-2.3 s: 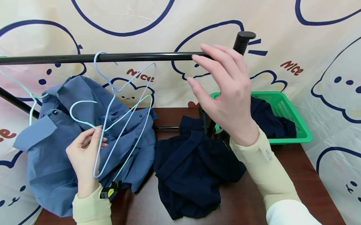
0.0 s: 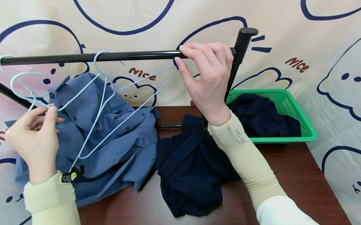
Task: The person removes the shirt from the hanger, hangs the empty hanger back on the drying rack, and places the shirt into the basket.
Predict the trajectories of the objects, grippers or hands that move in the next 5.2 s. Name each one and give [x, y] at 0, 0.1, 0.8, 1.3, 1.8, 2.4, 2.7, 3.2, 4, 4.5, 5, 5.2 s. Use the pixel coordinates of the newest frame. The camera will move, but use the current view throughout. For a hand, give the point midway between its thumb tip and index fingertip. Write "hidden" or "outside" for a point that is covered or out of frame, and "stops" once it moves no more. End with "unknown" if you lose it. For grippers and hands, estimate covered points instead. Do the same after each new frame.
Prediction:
mint green wire hanger: [72, 116] [72, 113] [72, 106] [91, 103] [94, 105] [91, 108] stops
left hand: [48, 106] [49, 102] [51, 91] [69, 87] [75, 88] [53, 89] [52, 95] [73, 111] [117, 121] [152, 123] [163, 122] [164, 122]

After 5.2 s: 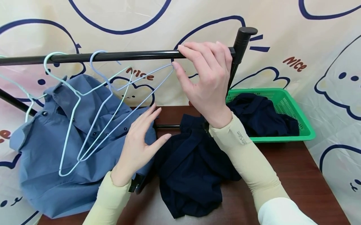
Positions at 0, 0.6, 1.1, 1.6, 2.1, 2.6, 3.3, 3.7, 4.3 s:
dark navy shirt: [192, 168] [192, 168] [192, 168] [192, 168] [192, 168] [194, 164] [194, 161] [202, 154] [239, 129]
left hand: [162, 123] [161, 124] [161, 128] [182, 161] [185, 165] [185, 161] [185, 159] [190, 151] [225, 133]
right hand: [173, 53] [187, 84] [193, 131] [198, 171] [197, 169] [197, 160] [200, 157] [208, 150] [249, 135]

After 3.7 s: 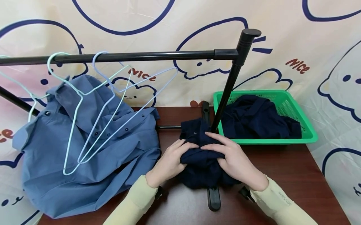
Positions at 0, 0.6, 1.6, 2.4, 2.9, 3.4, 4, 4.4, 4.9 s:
dark navy shirt: [203, 156] [241, 132] [257, 114] [255, 117] [253, 116] [251, 116] stops
left hand: [191, 152] [227, 134] [246, 114] [247, 123] [242, 125] [240, 124] [248, 126] [244, 128] [218, 122]
right hand: [209, 151] [251, 137] [268, 109] [257, 110] [247, 120] [247, 119] [248, 118] stops

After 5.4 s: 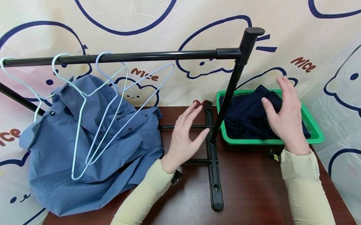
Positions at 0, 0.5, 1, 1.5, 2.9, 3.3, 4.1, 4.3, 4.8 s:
left hand: [201, 119] [188, 121] [173, 123] [160, 124] [106, 125] [90, 127] [54, 123] [43, 122] [11, 126]
right hand: [267, 90] [279, 72] [259, 73] [213, 64] [170, 51] stops

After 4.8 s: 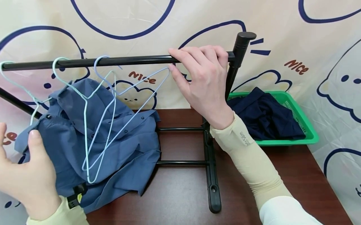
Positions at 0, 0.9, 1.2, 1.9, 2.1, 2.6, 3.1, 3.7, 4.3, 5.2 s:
slate blue button shirt: [87, 146] [92, 140] [91, 139] [90, 129] [89, 129] [101, 134] [117, 139] [132, 146] [150, 147] [152, 149]
mint green wire hanger: [38, 105] [48, 101] [49, 101] [36, 98] [33, 101] [52, 114] [77, 116] [112, 117] [150, 126] [152, 126]
left hand: [10, 128] [50, 143] [48, 143] [41, 134] [41, 136] [60, 145] [79, 149] [104, 148] [129, 154] [141, 144]

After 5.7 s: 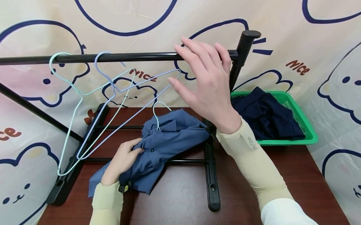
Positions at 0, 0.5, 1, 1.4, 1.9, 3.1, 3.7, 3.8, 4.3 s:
slate blue button shirt: [154, 148] [148, 150] [166, 155] [185, 156] [188, 152] [189, 151] [194, 152] stops
mint green wire hanger: [158, 129] [153, 135] [174, 140] [196, 139] [205, 139] [199, 128] [212, 138] [211, 136] [217, 145]
left hand: [141, 144] [134, 150] [152, 152] [170, 151] [169, 141] [160, 135] [163, 152] [169, 151] [182, 148]
right hand: [170, 63] [185, 118] [199, 149] [223, 157] [230, 148] [236, 145] [223, 137] [215, 137] [205, 141]

